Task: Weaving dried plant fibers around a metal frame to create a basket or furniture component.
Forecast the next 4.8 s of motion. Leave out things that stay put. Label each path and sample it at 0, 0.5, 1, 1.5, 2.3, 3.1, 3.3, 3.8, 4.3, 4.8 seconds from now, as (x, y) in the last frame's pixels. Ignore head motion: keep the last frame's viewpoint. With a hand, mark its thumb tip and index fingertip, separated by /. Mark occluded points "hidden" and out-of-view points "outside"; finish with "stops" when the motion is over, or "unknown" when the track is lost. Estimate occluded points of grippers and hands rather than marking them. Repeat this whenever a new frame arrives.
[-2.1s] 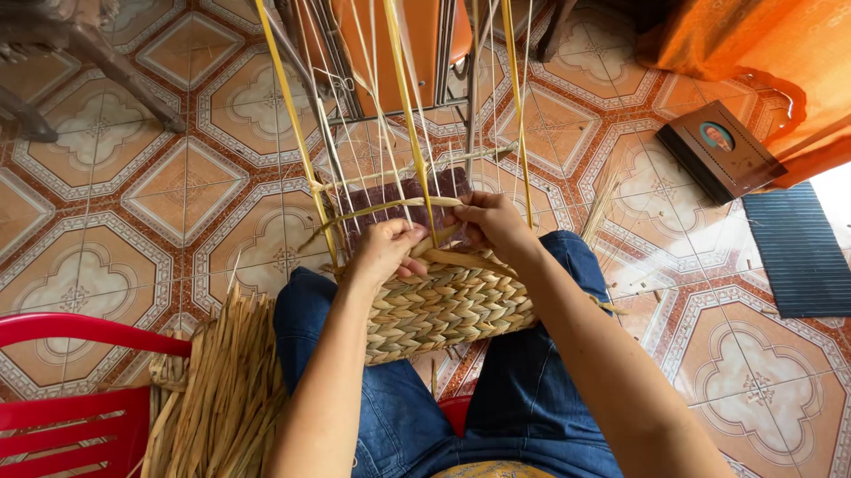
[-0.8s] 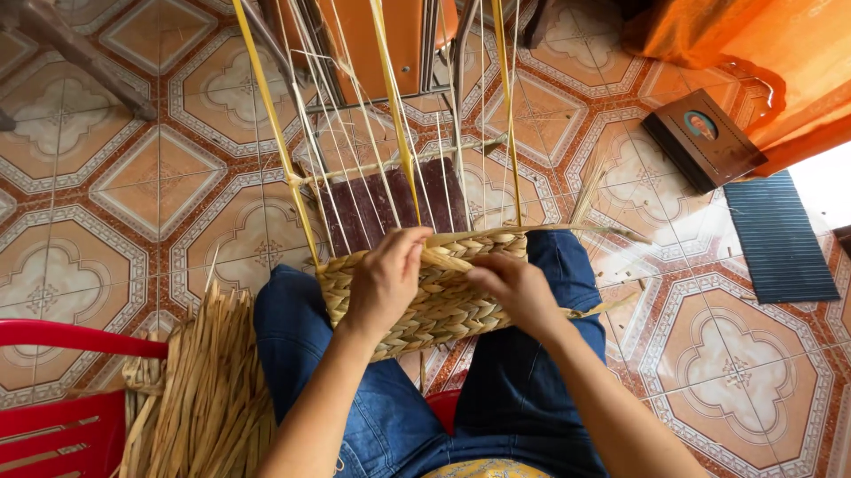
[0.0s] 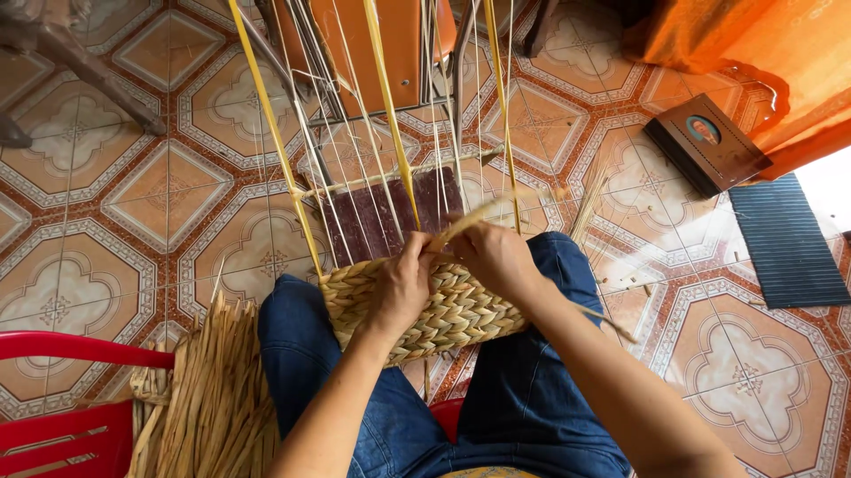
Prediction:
metal wire frame with woven fiber panel: (436, 295) (430, 300) (435, 297) (436, 294) (439, 326) (440, 299) stops
dried fiber strand: (492, 207) (480, 214) (501, 295) (590, 219) (541, 279) (539, 238) (546, 241) (507, 201) (531, 176) (510, 265)
left hand: (428, 251)/(429, 249) (428, 232)/(431, 238) (433, 232)/(438, 231) (447, 243)/(452, 245) (446, 266)/(453, 273) (451, 230)/(442, 215) (455, 237)/(461, 237) (456, 233)/(451, 240) (457, 246)/(456, 249) (461, 247)/(468, 248)
right hand: (456, 240)/(451, 229) (494, 222)/(472, 227) (482, 246)/(506, 240) (480, 238)/(477, 224) (475, 286)/(475, 271) (471, 267)/(477, 244) (478, 265)/(477, 246) (483, 257)/(472, 242) (508, 181)/(500, 186) (511, 238)/(511, 220)

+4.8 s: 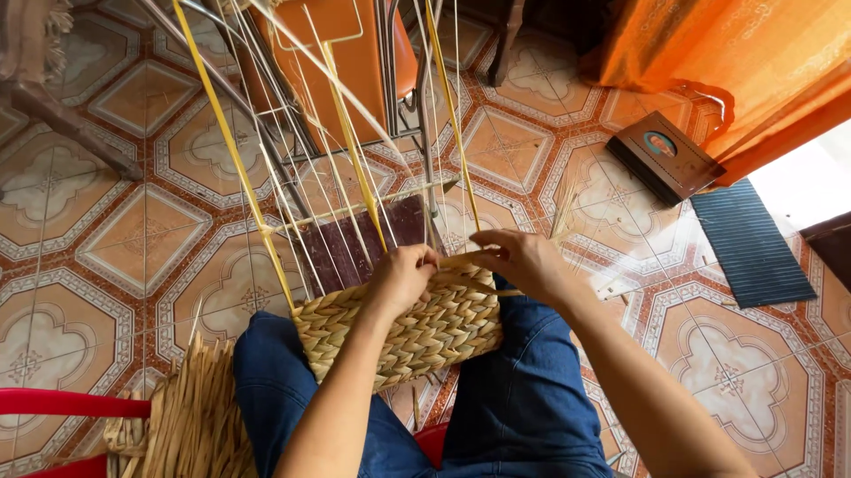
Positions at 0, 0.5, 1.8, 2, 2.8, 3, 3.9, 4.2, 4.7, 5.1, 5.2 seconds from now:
metal wire frame with woven fiber panel: (410, 325) (414, 323) (407, 324) (409, 325) (387, 323) (386, 326) (407, 325) (418, 321) (390, 326) stops
dried fiber strand: (479, 284) (477, 280) (501, 284) (488, 281) (542, 238) (481, 226) (517, 283) (513, 280) (493, 252) (469, 205) (471, 222)
left hand: (432, 269)/(439, 270) (411, 263)/(410, 258) (455, 255)/(457, 250) (445, 244)/(451, 253) (461, 250)/(452, 265) (454, 252)/(447, 254) (468, 247)/(474, 247) (453, 234)/(452, 230) (466, 259)/(457, 231) (468, 245)/(458, 249) (465, 243)/(459, 241)
right hand: (476, 257)/(475, 241) (494, 262)/(502, 256) (481, 257)/(486, 237) (496, 255)/(500, 256) (483, 247)/(479, 238) (477, 246)/(477, 246) (497, 252)/(499, 245) (502, 250)/(502, 251) (510, 248)/(516, 243) (479, 232)/(467, 224) (501, 214)/(489, 205)

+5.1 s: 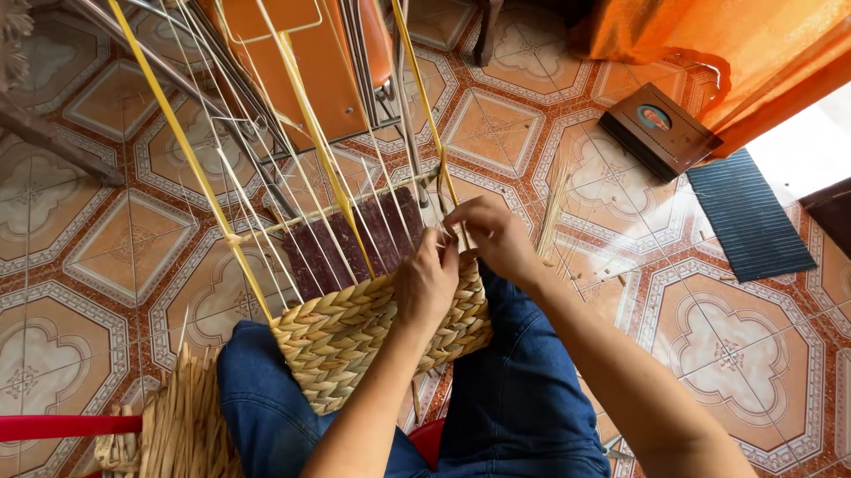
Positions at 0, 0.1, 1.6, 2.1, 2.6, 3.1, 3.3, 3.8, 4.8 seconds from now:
metal wire frame with woven fiber panel: (378, 332) (378, 333) (373, 322) (373, 320) (372, 324) (358, 327) (364, 327) (361, 326) (376, 322)
dried fiber strand: (452, 199) (455, 216) (461, 238) (459, 240) (444, 257) (427, 289) (434, 301) (432, 296) (428, 285)
left hand: (454, 241)/(444, 245) (450, 239)/(445, 236) (446, 239)/(450, 234) (442, 218)/(437, 222) (447, 271)/(438, 261) (427, 268)/(431, 259) (439, 246)/(434, 225) (461, 257)/(466, 237) (267, 312)/(279, 299)
right hand: (464, 227)/(450, 220) (486, 206)/(474, 197) (471, 237)/(471, 225) (468, 246)/(457, 229) (478, 244)/(473, 217) (453, 236)/(450, 229) (461, 235)/(455, 227) (452, 238)/(445, 222) (440, 236)/(435, 231)

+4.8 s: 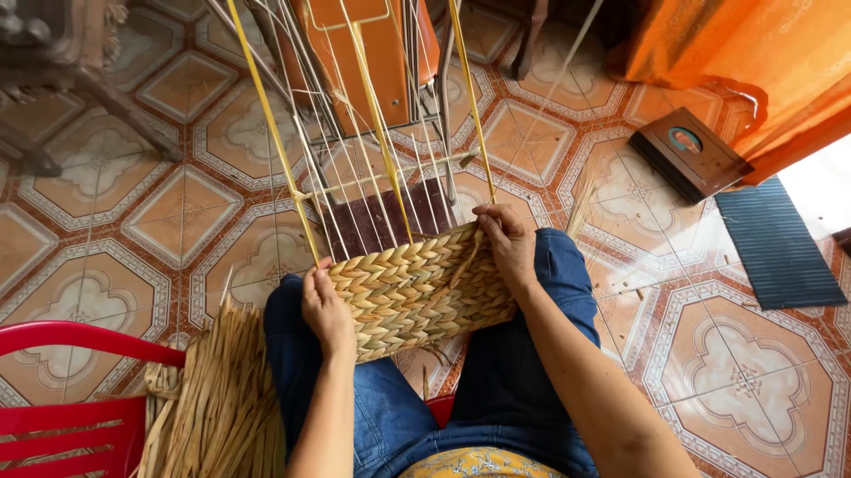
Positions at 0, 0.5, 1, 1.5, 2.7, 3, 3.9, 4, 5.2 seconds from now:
metal wire frame with woven fiber panel: (415, 289) (437, 278) (435, 278) (494, 277) (408, 284) (409, 288) (429, 286) (433, 283) (436, 287)
dried fiber strand: (465, 262) (482, 257) (494, 264) (553, 274) hidden hidden hidden hidden hidden
long dried fiber strand: hidden hidden hidden hidden (325, 303) (326, 293) (320, 281) (321, 276) (314, 281)
left hand: (318, 269)/(327, 259) (349, 257)/(357, 252) (358, 268)/(346, 249) (273, 274)/(273, 271) (486, 219)/(480, 214) (487, 227)/(481, 218) (455, 232)/(456, 229) (456, 208)/(446, 204) (440, 238)/(446, 230)
right hand: (482, 217)/(478, 212) (500, 218)/(497, 213) (515, 220)/(511, 214) (583, 232)/(581, 226) (506, 224)/(509, 219) (507, 240)/(510, 235) (480, 224)/(476, 207) (472, 223)/(469, 215) (479, 209)/(478, 198)

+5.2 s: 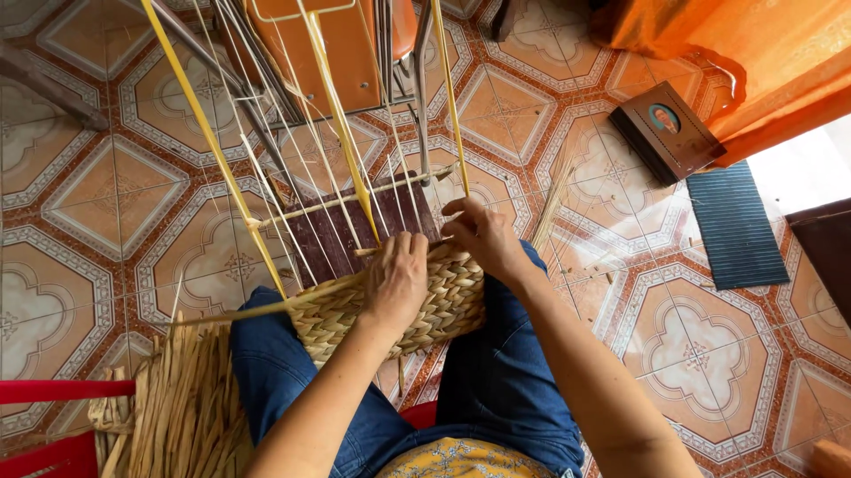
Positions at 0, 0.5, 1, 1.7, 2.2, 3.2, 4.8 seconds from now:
metal wire frame with woven fiber panel: (406, 308) (405, 312) (409, 307) (411, 304) (410, 305) (391, 307) (388, 305)
long dried fiber strand: (273, 308) (319, 212) (253, 149) (225, 325) (259, 338) (317, 355) (304, 365)
left hand: (409, 253)/(415, 246) (425, 241)/(411, 245) (416, 226)/(425, 204) (405, 262)/(397, 249) (421, 255)/(408, 251) (278, 281)/(276, 264) (45, 416)/(36, 388)
right hand: (450, 226)/(448, 214) (430, 236)/(432, 229) (431, 242)/(423, 237) (442, 228)/(444, 220) (422, 243)/(422, 233) (433, 238)/(426, 220) (450, 235)/(440, 226)

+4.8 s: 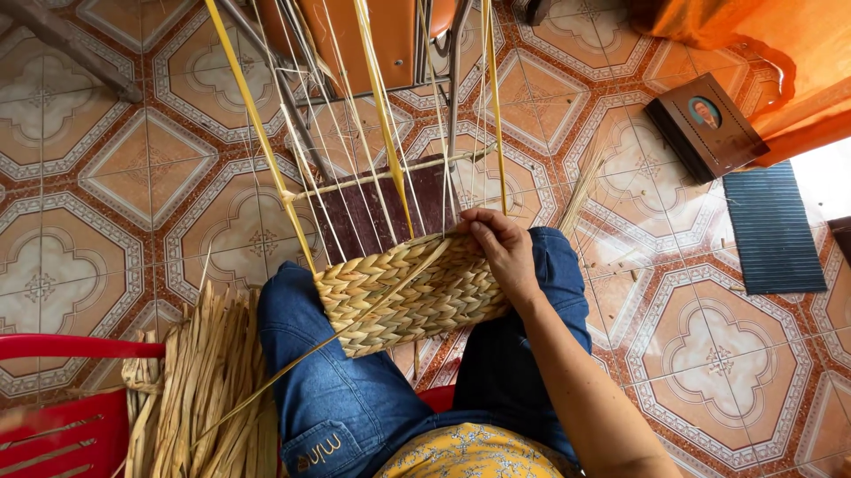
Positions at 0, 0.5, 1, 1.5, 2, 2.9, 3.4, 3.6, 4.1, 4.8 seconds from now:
metal wire frame with woven fiber panel: (410, 289) (422, 298) (428, 295) (435, 293) (433, 293) (425, 292) (417, 294) (420, 294) (419, 298) (427, 292)
long dried fiber strand: (326, 343) (311, 355) (309, 359) (308, 358) (301, 359) (370, 129) (354, 170) (335, 150) (387, 72) (402, 100)
long dried fiber strand: hidden (299, 322) (289, 325) (287, 331) (278, 333) (281, 410) (370, 337) (321, 391) (304, 290) (269, 301)
left hand: (101, 361)/(95, 335) (433, 243)/(430, 237) (444, 249)/(437, 237) (446, 242)/(438, 239) (421, 260)/(426, 242) (432, 241)/(431, 238) (385, 257)/(373, 262) (415, 261)/(390, 238) (399, 246)/(393, 242) (418, 271)/(405, 247)
right hand: (475, 224)/(466, 214) (449, 232)/(454, 229) (463, 254)/(467, 248) (455, 258)/(457, 250) (450, 213)/(453, 208) (435, 228)/(431, 228) (429, 234)/(430, 233) (428, 230)/(434, 229) (414, 253)/(411, 236) (424, 234)/(426, 221)

